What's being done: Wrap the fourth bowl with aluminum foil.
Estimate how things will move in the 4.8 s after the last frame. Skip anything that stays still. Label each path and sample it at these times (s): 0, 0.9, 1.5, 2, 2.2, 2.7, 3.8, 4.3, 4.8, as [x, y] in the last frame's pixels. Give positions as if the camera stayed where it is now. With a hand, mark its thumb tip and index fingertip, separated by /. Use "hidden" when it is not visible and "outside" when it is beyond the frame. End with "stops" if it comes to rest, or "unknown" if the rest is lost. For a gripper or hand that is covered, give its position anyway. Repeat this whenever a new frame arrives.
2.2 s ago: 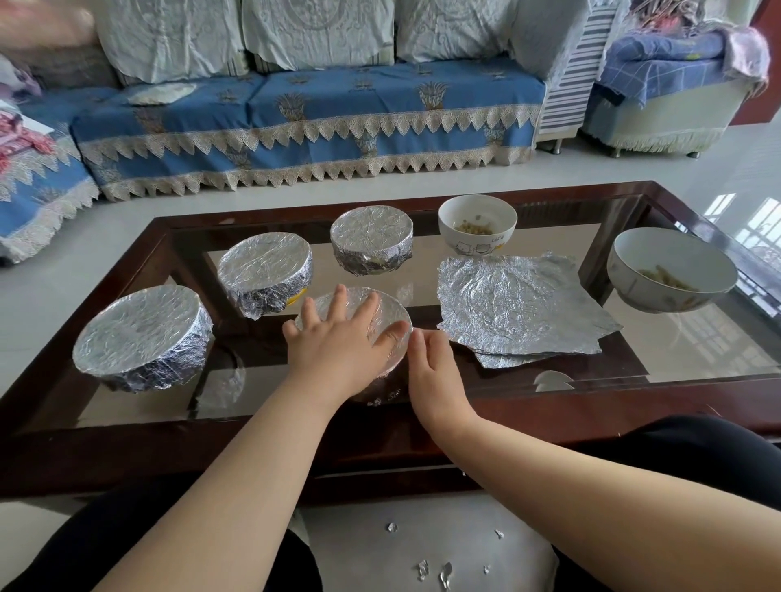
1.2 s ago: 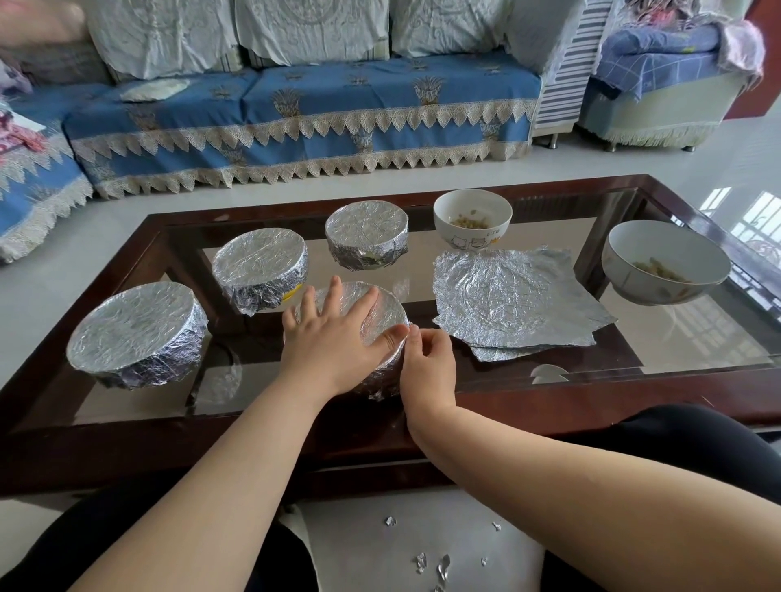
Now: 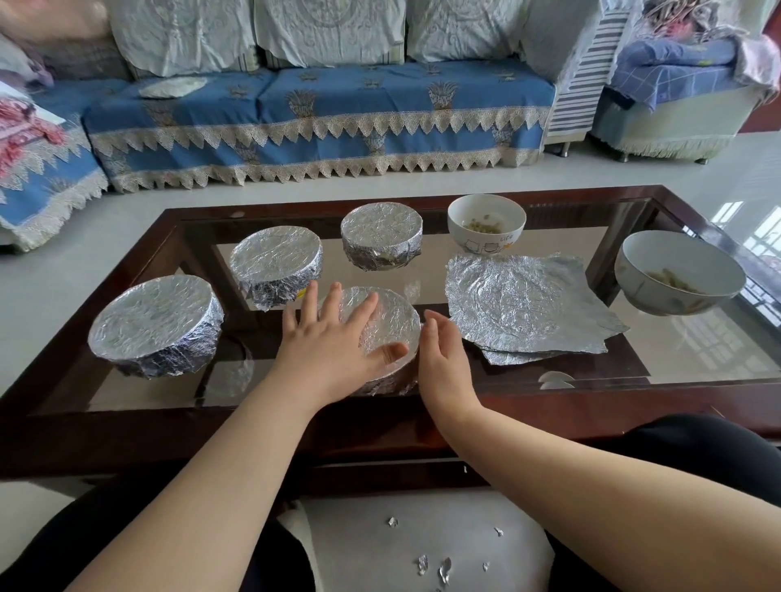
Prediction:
foil-covered bowl: [369, 339] [369, 337] [368, 334] [372, 330] [371, 326] [370, 325] [374, 326] [388, 330] [388, 329]
left hand: [407, 345]/[376, 290] [405, 338]/[380, 289] [409, 333]/[379, 290] [412, 324]/[376, 287] [411, 311]/[371, 284] [412, 308]/[372, 286] [396, 286]/[364, 275] [404, 320]/[373, 280] [414, 322]/[387, 281]
right hand: [429, 318]/[418, 316] [424, 328]/[415, 345] [414, 345]/[405, 331] [432, 340]/[422, 328] [429, 324]/[415, 337] [426, 326]/[417, 338] [428, 352]/[426, 340] [448, 304]/[431, 328] [428, 322]/[428, 327]

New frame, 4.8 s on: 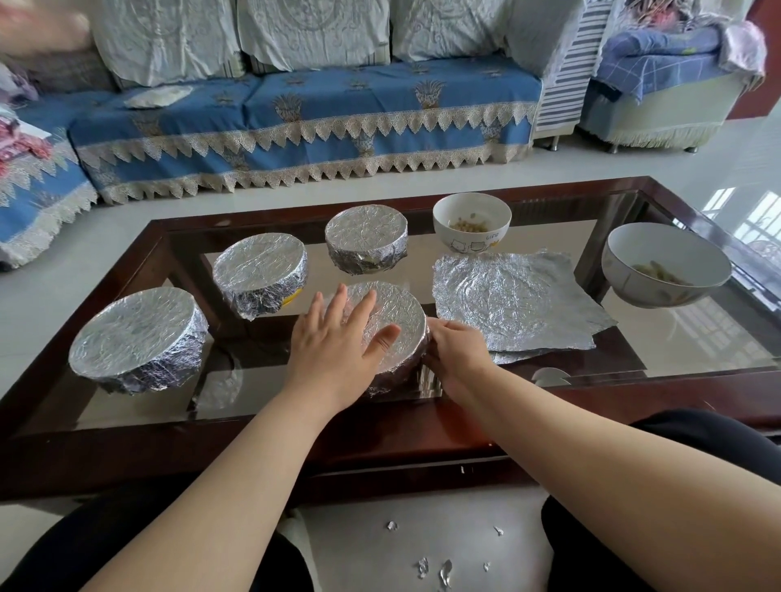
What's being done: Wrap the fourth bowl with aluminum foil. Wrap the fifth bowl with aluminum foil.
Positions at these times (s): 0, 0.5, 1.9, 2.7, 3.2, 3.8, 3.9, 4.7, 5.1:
foil-covered bowl: [373, 334] [371, 333] [362, 325] [405, 294] [422, 280] [447, 257] [455, 251] [464, 228] [464, 228]
small white bowl of beans: [471, 222] [471, 222] [471, 222] [471, 222] [470, 217] [522, 194] [538, 185] [445, 258] [409, 337]
aluminum foil sheet: [516, 302] [516, 302] [516, 302] [539, 344] [556, 340] stops
aluminum foil sheet: [510, 358] [510, 358] hidden [549, 397] [570, 403] stops
left hand: [396, 326]/[371, 286] [390, 323]/[361, 282] [334, 334]/[342, 335] [379, 313]/[384, 315] [400, 298]/[403, 308] [380, 257]/[412, 284] [383, 254]/[416, 280] [382, 267]/[407, 278] [358, 300]/[385, 322]
right hand: [414, 325]/[414, 330] [433, 316]/[414, 324] [443, 285]/[432, 311] [463, 329]/[471, 313] [475, 225]/[483, 241] [524, 213]/[528, 222] [539, 206]/[543, 214] [475, 275]/[477, 278] [444, 354]/[434, 356]

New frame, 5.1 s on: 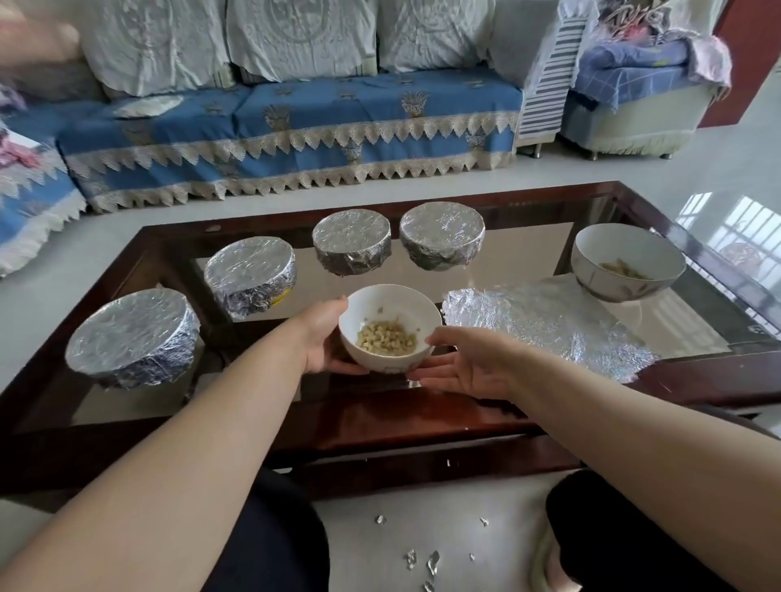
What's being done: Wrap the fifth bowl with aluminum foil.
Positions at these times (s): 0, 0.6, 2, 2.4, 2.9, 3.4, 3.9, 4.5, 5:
aluminum foil sheet: [549, 327] [546, 325] [360, 317] [380, 315] [392, 320] [394, 319] [390, 319] [388, 328] [388, 334]
left hand: [344, 298]/[370, 318] [351, 291]/[347, 312] [334, 292]/[293, 268] [409, 312]/[399, 279] [420, 323]/[407, 282] [418, 322]/[409, 283] [397, 317]/[385, 278] [383, 310]/[387, 270] [387, 293]/[400, 271]
right hand: [423, 346]/[415, 348] [443, 354]/[469, 309] [339, 324]/[360, 298] [422, 294]/[440, 312] [419, 318]/[429, 319] [432, 275]/[426, 237] [405, 311]/[394, 282] [404, 317]/[393, 282] [406, 320]/[393, 285]

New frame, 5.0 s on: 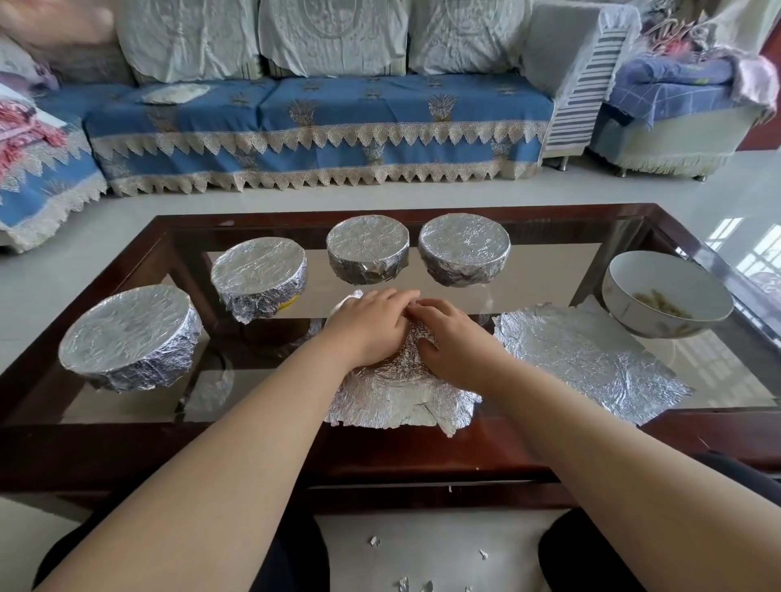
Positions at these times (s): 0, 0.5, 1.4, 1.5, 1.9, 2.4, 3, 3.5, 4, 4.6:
small white bowl of beans: hidden hidden [397, 358] [398, 357] [383, 360] [378, 362] stops
aluminum foil sheet: [402, 364] [400, 359] [398, 354] [399, 354] [387, 358] [378, 363] [379, 363] [377, 363] stops
left hand: [401, 309]/[417, 286] [425, 392]/[406, 297] [415, 415]/[393, 302] [416, 379]/[386, 294] [383, 342]/[389, 299] [434, 350]/[422, 305] [439, 358]/[422, 305] [431, 354]/[421, 306] [419, 345]/[420, 304] [415, 341]/[412, 301]
right hand: [420, 341]/[408, 301] [420, 338]/[409, 302] [415, 409]/[418, 312] [416, 410]/[424, 304] [380, 418]/[429, 314] [426, 303]/[432, 318] [416, 317]/[422, 310] [422, 316]/[418, 306] [420, 326]/[409, 342] [434, 330]/[412, 326]

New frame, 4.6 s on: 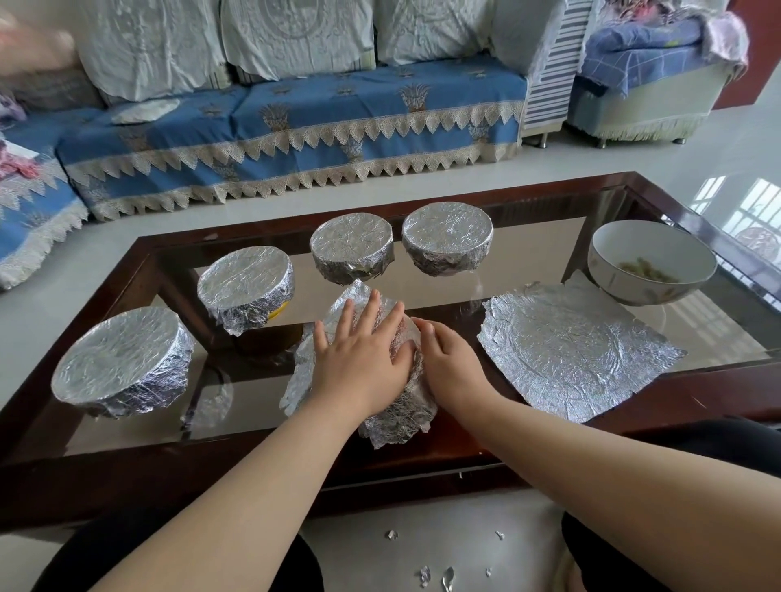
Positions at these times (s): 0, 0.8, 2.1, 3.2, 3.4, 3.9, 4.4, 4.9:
left hand: [407, 335]/[400, 295] [408, 335]/[400, 293] [400, 325]/[387, 288] [407, 327]/[386, 294] [404, 328]/[384, 293] [402, 325]/[382, 293] [400, 323]/[380, 292] [394, 314]/[382, 279]
right hand: [424, 322]/[403, 320] [428, 337]/[431, 363] [420, 336]/[411, 332] [419, 332]/[407, 330] [416, 332]/[408, 333] [408, 333]/[403, 338] [419, 329]/[422, 326] [406, 334]/[396, 342]

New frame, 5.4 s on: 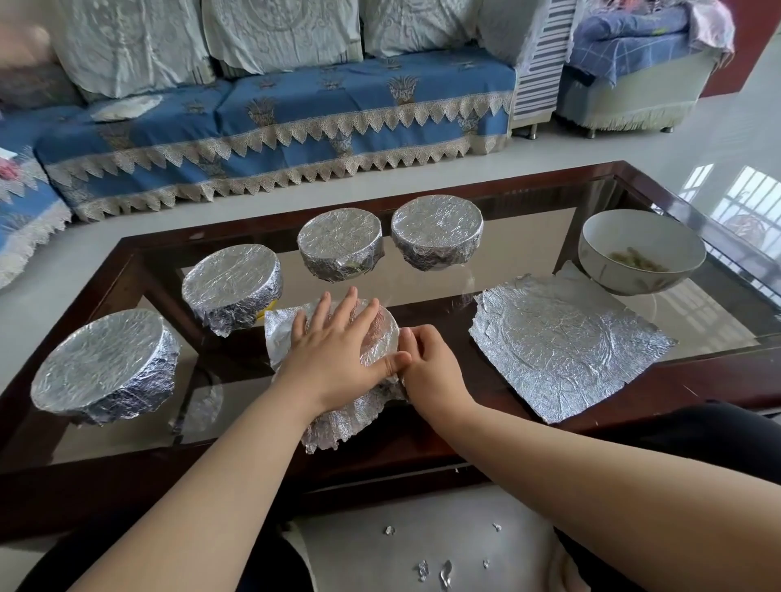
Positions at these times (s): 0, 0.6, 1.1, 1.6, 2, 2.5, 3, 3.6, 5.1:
aluminum foil sheet: [340, 364] [342, 361] [342, 362] [341, 360] [351, 360] [354, 359] [357, 358] stops
left hand: [405, 354]/[377, 295] [402, 349]/[376, 293] [402, 344]/[375, 293] [385, 329]/[369, 288] [329, 310]/[333, 287] [322, 327]/[325, 297] [327, 330]/[323, 296] stops
right hand: [402, 327]/[398, 341] [407, 328]/[400, 340] [407, 344]/[398, 341] [403, 315]/[401, 333] [392, 322]/[392, 333] [399, 320]/[404, 358] [406, 326]/[402, 342] [410, 320]/[398, 339] [415, 319]/[410, 320]

